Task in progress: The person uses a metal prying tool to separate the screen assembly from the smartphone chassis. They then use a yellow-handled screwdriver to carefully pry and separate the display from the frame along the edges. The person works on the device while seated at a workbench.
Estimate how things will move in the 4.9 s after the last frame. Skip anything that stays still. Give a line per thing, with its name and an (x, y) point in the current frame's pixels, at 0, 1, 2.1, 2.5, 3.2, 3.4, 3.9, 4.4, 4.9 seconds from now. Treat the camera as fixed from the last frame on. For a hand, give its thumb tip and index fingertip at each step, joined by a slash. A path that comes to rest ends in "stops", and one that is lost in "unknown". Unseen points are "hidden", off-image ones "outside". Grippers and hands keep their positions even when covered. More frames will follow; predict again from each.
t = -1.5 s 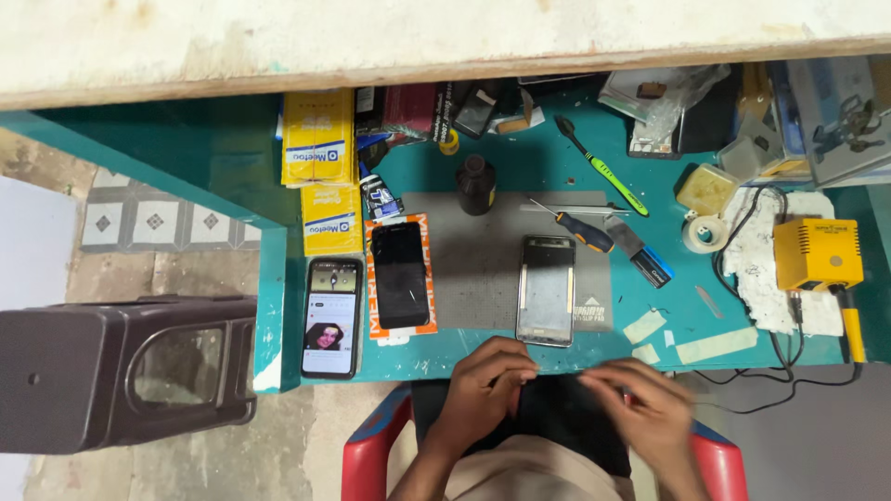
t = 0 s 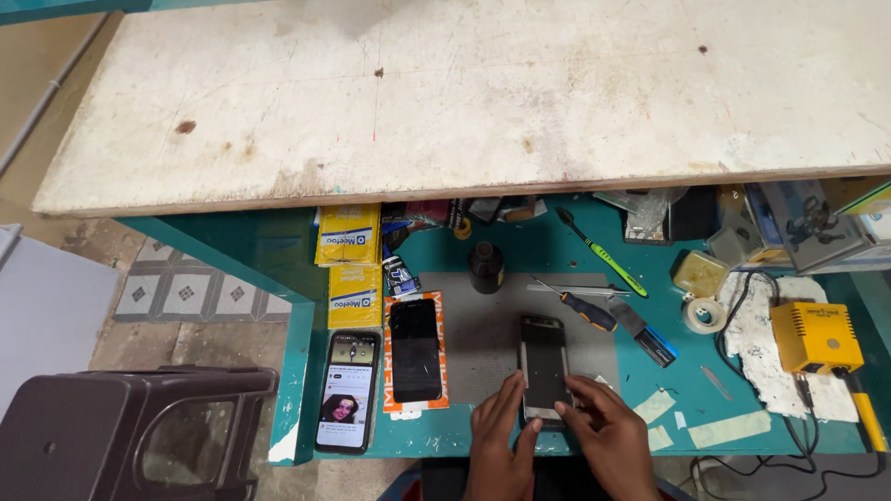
smartphone chassis without screen: (544, 367) (530, 363) (522, 335) (536, 329) (535, 330) (531, 329) (532, 329) (526, 336) (537, 353)
left hand: (538, 422)/(519, 379) (562, 428)/(528, 321) (540, 399)/(526, 371) (529, 395)/(504, 348) (525, 402)/(516, 367) (524, 401)/(514, 362) (520, 396)/(511, 363) (513, 397)/(506, 370) (517, 406)/(515, 391)
right hand: (560, 408)/(568, 380) (559, 408)/(541, 393) (571, 368)/(546, 354) (554, 384)/(546, 360) (542, 379)/(538, 352) (540, 376)/(536, 350) (538, 386)/(538, 361) (538, 380)/(544, 346) (564, 394)/(566, 366)

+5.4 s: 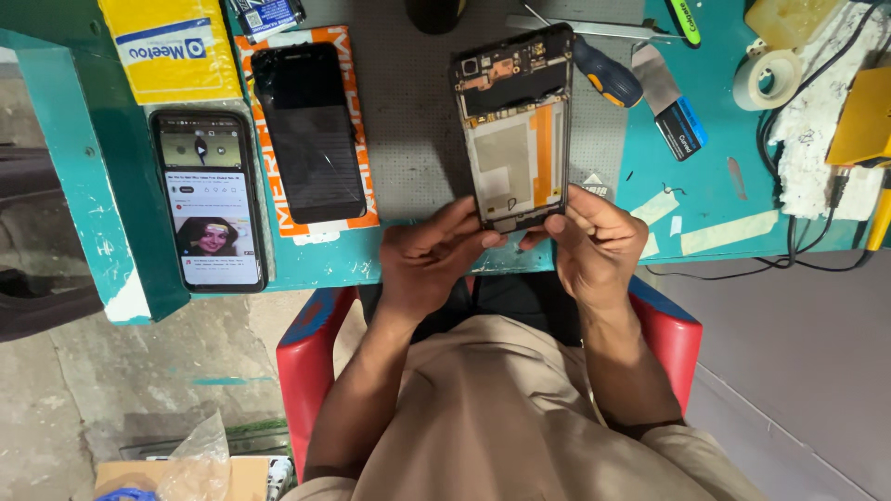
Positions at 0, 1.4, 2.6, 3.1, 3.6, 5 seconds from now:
smartphone chassis without screen: (515, 129) (528, 194) (449, 210) (466, 216) (473, 219) (502, 178)
metal tweezers: (599, 29) (599, 29) (599, 29) (595, 77) (812, 191) (641, 275)
flat metal pry blade with blue-black label: (667, 103) (667, 103) (670, 121) (656, 148) (641, 177) (641, 177)
left hand: (485, 239)/(472, 194) (552, 299)/(564, 290) (464, 267)/(470, 243) (475, 265)/(481, 240) (478, 269)/(489, 238) (501, 246)/(497, 237)
right hand: (551, 211)/(550, 172) (580, 320)/(595, 319) (668, 194)/(699, 175) (609, 99)/(606, 67) (714, 209)/(730, 210) (532, 264)/(572, 264)

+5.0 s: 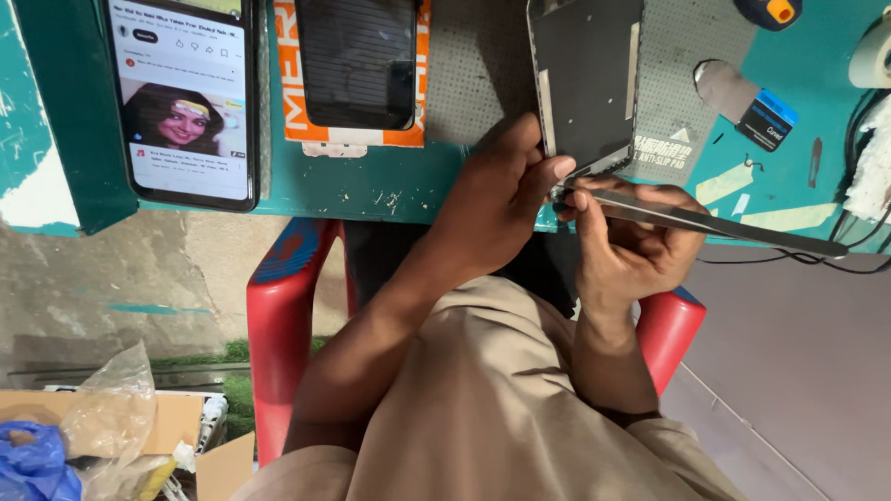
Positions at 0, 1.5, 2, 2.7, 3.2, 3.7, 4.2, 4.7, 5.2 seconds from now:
smartphone chassis without screen: (588, 70) (585, 79) (586, 79) (581, 84) (575, 99) (577, 102) (590, 102) stops
metal tweezers: (703, 221) (672, 250) (674, 257) (695, 230) (724, 223) (712, 224) (704, 220) (724, 227) (716, 245)
left hand: (565, 160)/(556, 151) (564, 149)/(535, 167) (569, 144)/(556, 146) (563, 138)/(562, 144) (562, 144)/(560, 149) (559, 147)/(570, 138) (560, 155)/(576, 144) (566, 156)/(572, 148) (566, 157)/(580, 142)
right hand: (585, 192)/(642, 195) (569, 182)/(600, 185) (571, 186)/(603, 190) (571, 184)/(606, 182) (614, 199)/(661, 202) (620, 207)/(663, 199) (622, 205)/(678, 196) (663, 219)/(679, 211) (695, 242)/(692, 226)

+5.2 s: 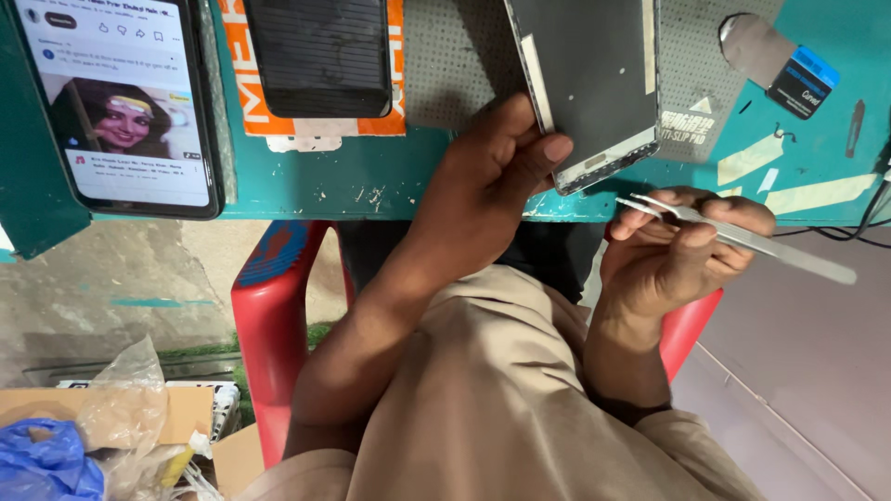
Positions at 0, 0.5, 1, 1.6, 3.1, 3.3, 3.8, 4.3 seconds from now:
smartphone chassis without screen: (588, 77) (709, 156) outside outside outside outside outside outside
metal tweezers: (738, 237) (807, 308) outside outside outside outside outside outside
left hand: (563, 143)/(580, 126) (654, 253)/(684, 206) (881, 347)/(876, 263) outside outside outside outside outside
right hand: (713, 233)/(711, 213) (786, 293)/(827, 247) outside outside outside outside outside outside

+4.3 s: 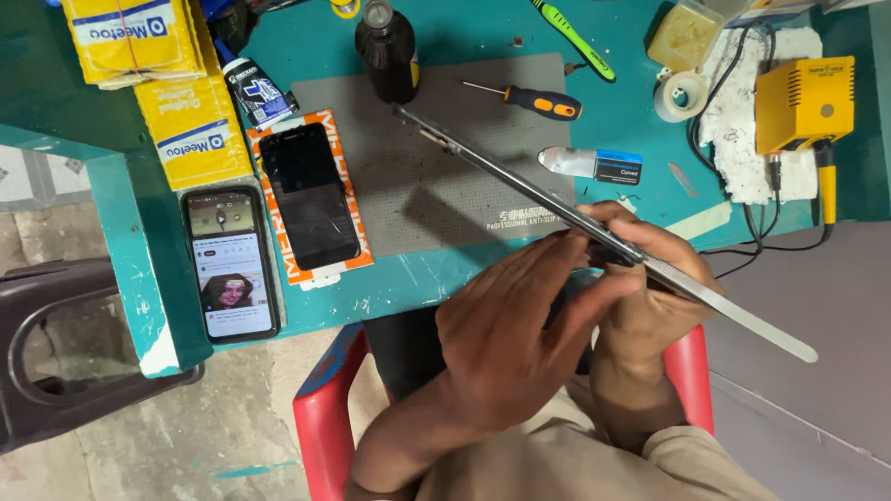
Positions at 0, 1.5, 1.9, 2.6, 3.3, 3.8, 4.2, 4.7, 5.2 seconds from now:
smartphone chassis without screen: (518, 185) (514, 212) (515, 222) (508, 233) (508, 224) (509, 218) (514, 217) (524, 214) (542, 186)
metal tweezers: (710, 298) (725, 302) (717, 303) (721, 313) (728, 326) (727, 324) (730, 316) (740, 315) (680, 329)
left hand: (628, 279)/(572, 232) (612, 256)/(576, 219) (608, 263)/(584, 228) (610, 271)/(577, 235) (612, 262)/(568, 218) (602, 255)/(563, 208) (607, 263)/(565, 207) (605, 273)/(575, 209) (577, 301)/(547, 238)
right hand: (623, 255)/(618, 231) (625, 251)/(617, 243) (624, 258)/(615, 248) (622, 275)/(621, 257) (620, 267)/(626, 258) (616, 263)/(622, 250) (623, 264)/(629, 248) (639, 268)/(630, 249) (607, 265)/(621, 255)

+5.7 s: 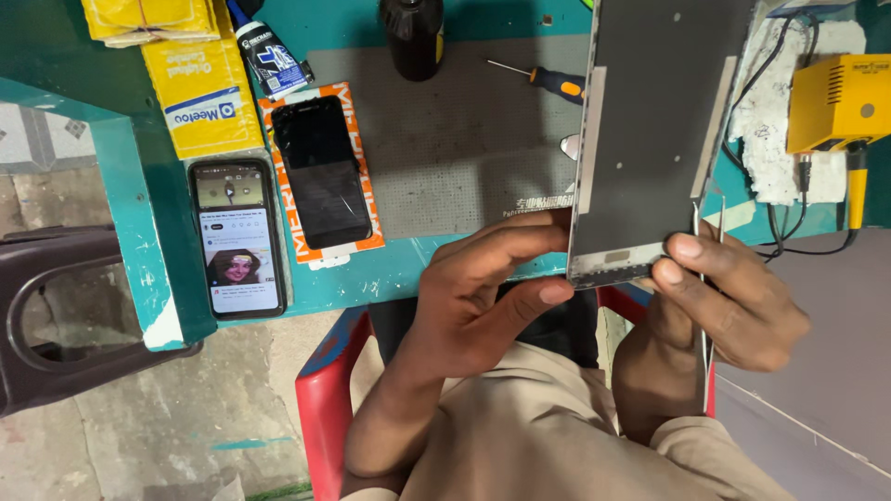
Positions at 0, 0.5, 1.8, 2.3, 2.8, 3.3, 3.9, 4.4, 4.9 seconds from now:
smartphone chassis without screen: (654, 125) (666, 124) (661, 131) (610, 132) (471, 175) (463, 182) stops
metal tweezers: (706, 299) (721, 304) (713, 303) (685, 304) (604, 250) (620, 151) stops
yellow-handled soldering iron: (856, 192) (856, 192) (856, 192) (856, 192) (856, 192) (856, 192) outside (888, 193) (883, 193)
left hand: (565, 289)/(573, 252) (572, 297)/(576, 254) (566, 300)/(567, 256) (540, 285)/(548, 243) (464, 237)/(467, 217) (451, 240)/(454, 224) (449, 240)/(451, 224) (455, 240)/(458, 224) (455, 237)/(458, 222)
right hand: (657, 264)/(670, 265) (668, 279)/(675, 269) (658, 279)/(671, 277) (640, 279)/(645, 270) (582, 208)/(584, 191) (832, 174)/(864, 150) (846, 183)/(890, 161) (846, 187)/(882, 178) (873, 198)/(885, 197)

